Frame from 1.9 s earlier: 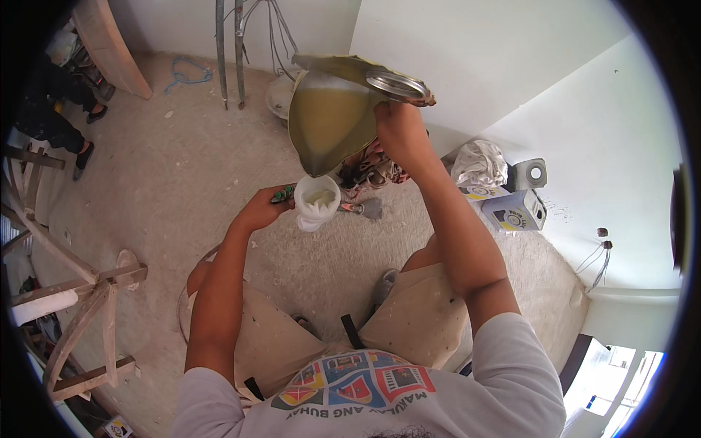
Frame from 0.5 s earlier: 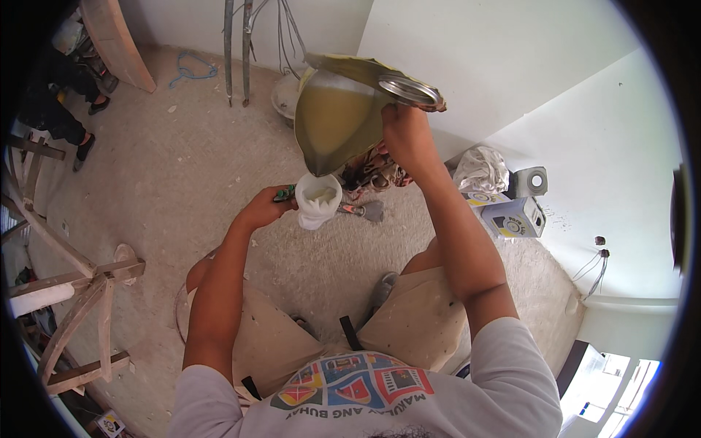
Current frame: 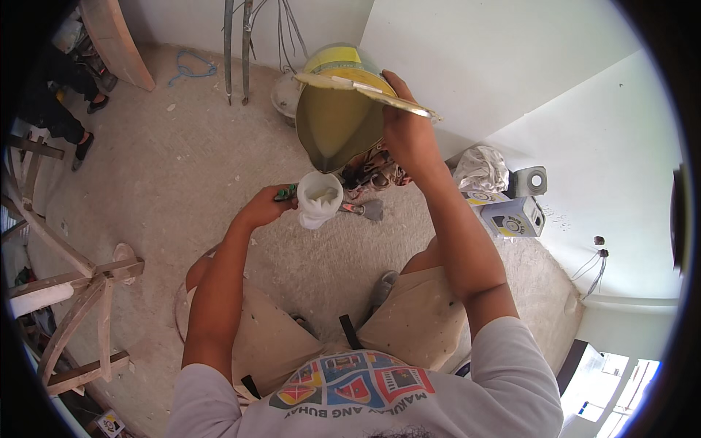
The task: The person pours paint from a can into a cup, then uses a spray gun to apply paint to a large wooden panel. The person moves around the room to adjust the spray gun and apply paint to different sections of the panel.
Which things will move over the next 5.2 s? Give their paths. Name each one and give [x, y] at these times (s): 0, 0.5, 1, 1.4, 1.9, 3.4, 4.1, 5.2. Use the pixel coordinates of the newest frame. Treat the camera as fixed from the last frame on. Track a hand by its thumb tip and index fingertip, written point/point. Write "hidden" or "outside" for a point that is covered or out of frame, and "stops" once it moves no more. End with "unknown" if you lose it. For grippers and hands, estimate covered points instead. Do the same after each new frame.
yellow paint can with cut-open top: [343, 106] [341, 97] [342, 95] [340, 94] [339, 94] [314, 118] [314, 152] [262, 172]
spray gun with metal cup and air hose: [306, 197] [306, 196] [306, 196] [306, 195] [304, 194] [289, 213] [268, 206] [267, 151]
white straining cloth: [320, 199] [320, 199] [320, 198] [320, 197] [319, 197] [303, 215] [283, 208] [284, 146]
left hand: [296, 202]/[302, 194] [294, 202]/[302, 190] [296, 200]/[303, 189] [295, 200]/[302, 188] [295, 201]/[302, 186] [283, 215]/[288, 198] [261, 215]/[264, 196] [255, 163]/[256, 157]
right hand: [390, 107]/[387, 76] [382, 110]/[386, 71] [381, 110]/[388, 70] [376, 114]/[385, 71] [372, 115]/[386, 71] [348, 116]/[345, 118] [334, 148]/[332, 147] [407, 103]/[407, 103]

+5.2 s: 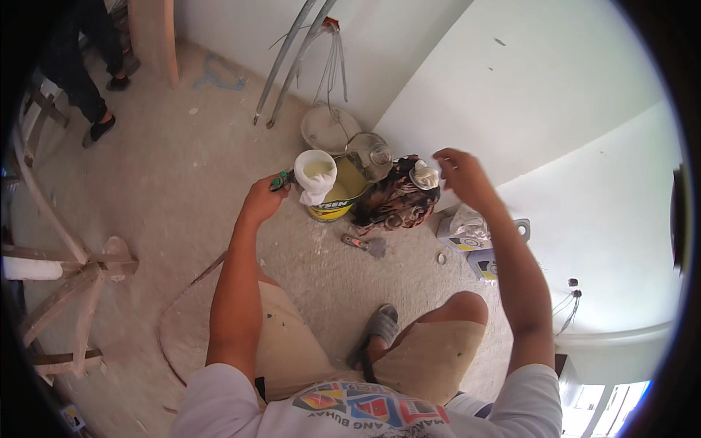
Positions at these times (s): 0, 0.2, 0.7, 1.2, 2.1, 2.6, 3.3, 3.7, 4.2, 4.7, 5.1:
spray gun with metal cup and air hose: [299, 177] [306, 166] [323, 157] [323, 167] [331, 172] [328, 179] [325, 181] [327, 181] stops
white straining cloth: [315, 176] [324, 164] [343, 150] [340, 159] [350, 169] [350, 178] [347, 178] [348, 177] [352, 186] stops
left hand: [286, 187]/[286, 181] [293, 176]/[292, 168] [313, 169]/[309, 160] [309, 175]/[305, 166] [318, 180]/[312, 170] [316, 186]/[313, 175] [312, 187]/[310, 176] [314, 186]/[313, 175] [316, 193]/[314, 185] stops
right hand: [440, 160]/[436, 158] [502, 150]/[496, 148] [346, 185]/[350, 174] [342, 180]/[364, 168] [364, 146]/[366, 144] [359, 156]/[359, 160] [359, 155]/[361, 155] [361, 156]/[362, 153] [357, 165]/[358, 166] [355, 160]/[354, 155] [357, 161]/[353, 156]

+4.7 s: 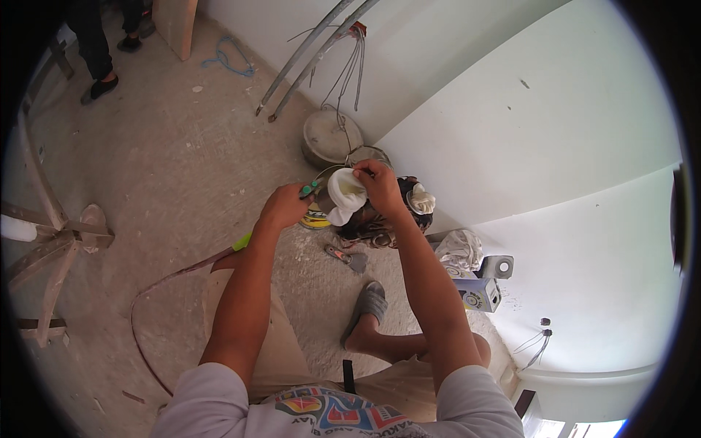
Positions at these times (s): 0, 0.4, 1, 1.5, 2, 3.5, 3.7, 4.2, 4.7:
white straining cloth: [346, 195] [348, 197] [354, 196] [351, 198] [351, 191] [363, 178] stops
right hand: [357, 174]/[356, 169] [358, 175]/[355, 170] [366, 172]/[363, 169] [364, 191]/[366, 184] [354, 204]/[364, 187] [371, 175]/[361, 159] [373, 174]/[363, 161] [361, 168]/[360, 162] [362, 167]/[367, 161]

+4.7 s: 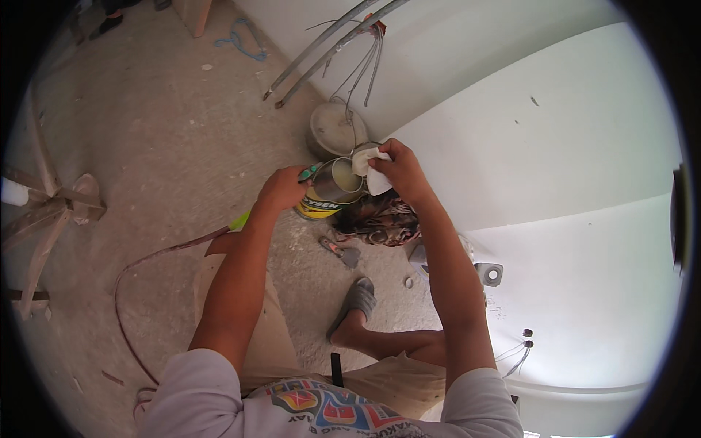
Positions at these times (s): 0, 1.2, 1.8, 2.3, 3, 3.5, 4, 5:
spray gun with metal cup and air hose: [331, 180] [326, 178] [328, 177] [328, 174] [329, 176] [326, 173] [323, 170] [309, 167]
white straining cloth: [371, 168] [361, 180] [363, 189] [361, 181] [372, 184] [378, 182] [374, 184] [329, 202]
left hand: [309, 181]/[309, 173] [305, 179]/[305, 170] [306, 179]/[307, 170] [306, 178]/[305, 169] [306, 178]/[306, 167] [305, 178]/[304, 166] [300, 175]/[299, 165] [288, 172]/[286, 161]
right hand: [372, 162]/[377, 157] [368, 174]/[366, 169] [373, 194]/[366, 179] [376, 189]/[364, 179] [377, 176]/[376, 166] [382, 169]/[381, 172] [380, 183]/[382, 172] [328, 207]/[331, 198]

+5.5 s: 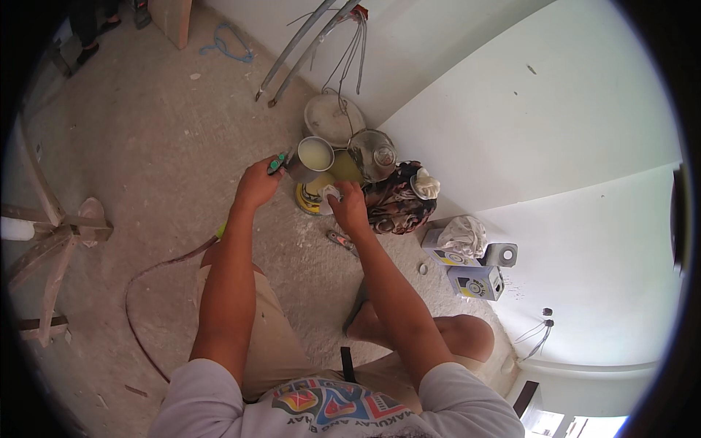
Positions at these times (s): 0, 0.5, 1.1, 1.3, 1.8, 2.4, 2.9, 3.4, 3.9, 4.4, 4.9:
spray gun with metal cup and air hose: [303, 161] [302, 160] [294, 157] [295, 158] [294, 157] [292, 160] [290, 160] [286, 158] [282, 161] [275, 160] [283, 161]
stained cream rag: [426, 184] [426, 184] [426, 184] [426, 184] [426, 184] [423, 182] [450, 178] [463, 180] [413, 145] [407, 158] [349, 165]
left hand: [282, 170]/[280, 158] [282, 169]/[280, 158] [274, 168]/[270, 157] [274, 169]/[270, 158] [275, 170]/[272, 158] [273, 172]/[270, 160] [269, 171]/[265, 162] [267, 172]/[263, 165] [263, 173]/[259, 165] [258, 173]/[253, 167] [266, 172]/[261, 166]
right hand: [331, 198]/[338, 185] [386, 162]/[394, 147] [332, 194]/[337, 178] [321, 204]/[325, 187] [327, 196]/[333, 180] [433, 185]/[432, 180] [462, 180]/[463, 176] [473, 188]/[473, 181] [425, 149]/[421, 144] [418, 166]/[416, 161] [362, 180]/[359, 162]

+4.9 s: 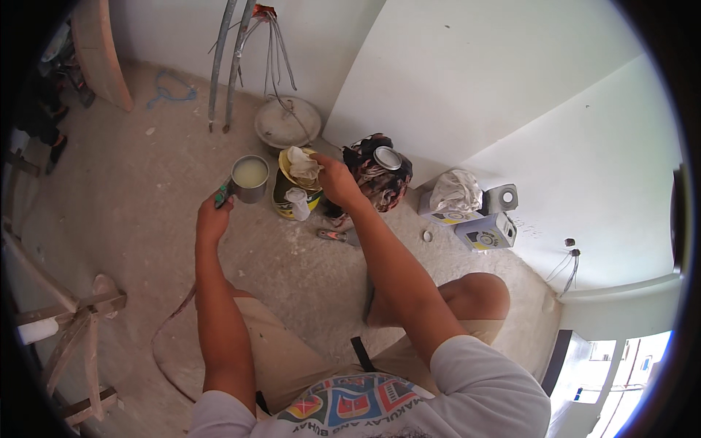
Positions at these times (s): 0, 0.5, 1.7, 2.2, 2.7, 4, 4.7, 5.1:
spray gun with metal cup and air hose: [244, 183] [252, 180] [209, 197] [194, 179] [177, 215] hidden hidden hidden
round metal spray cup lid: [388, 158] [387, 153] [223, 182] [194, 159] [163, 193] hidden hidden hidden
left hand: [231, 199]/[227, 195] [236, 198]/[232, 189] [201, 206]/[203, 212] [188, 197]/[193, 200] [172, 235]/[172, 231] unknown
right hand: [323, 173]/[316, 157] [379, 164]/[380, 138] [233, 205]/[214, 166] [289, 239]/[276, 217] [314, 268]/[310, 264] unknown

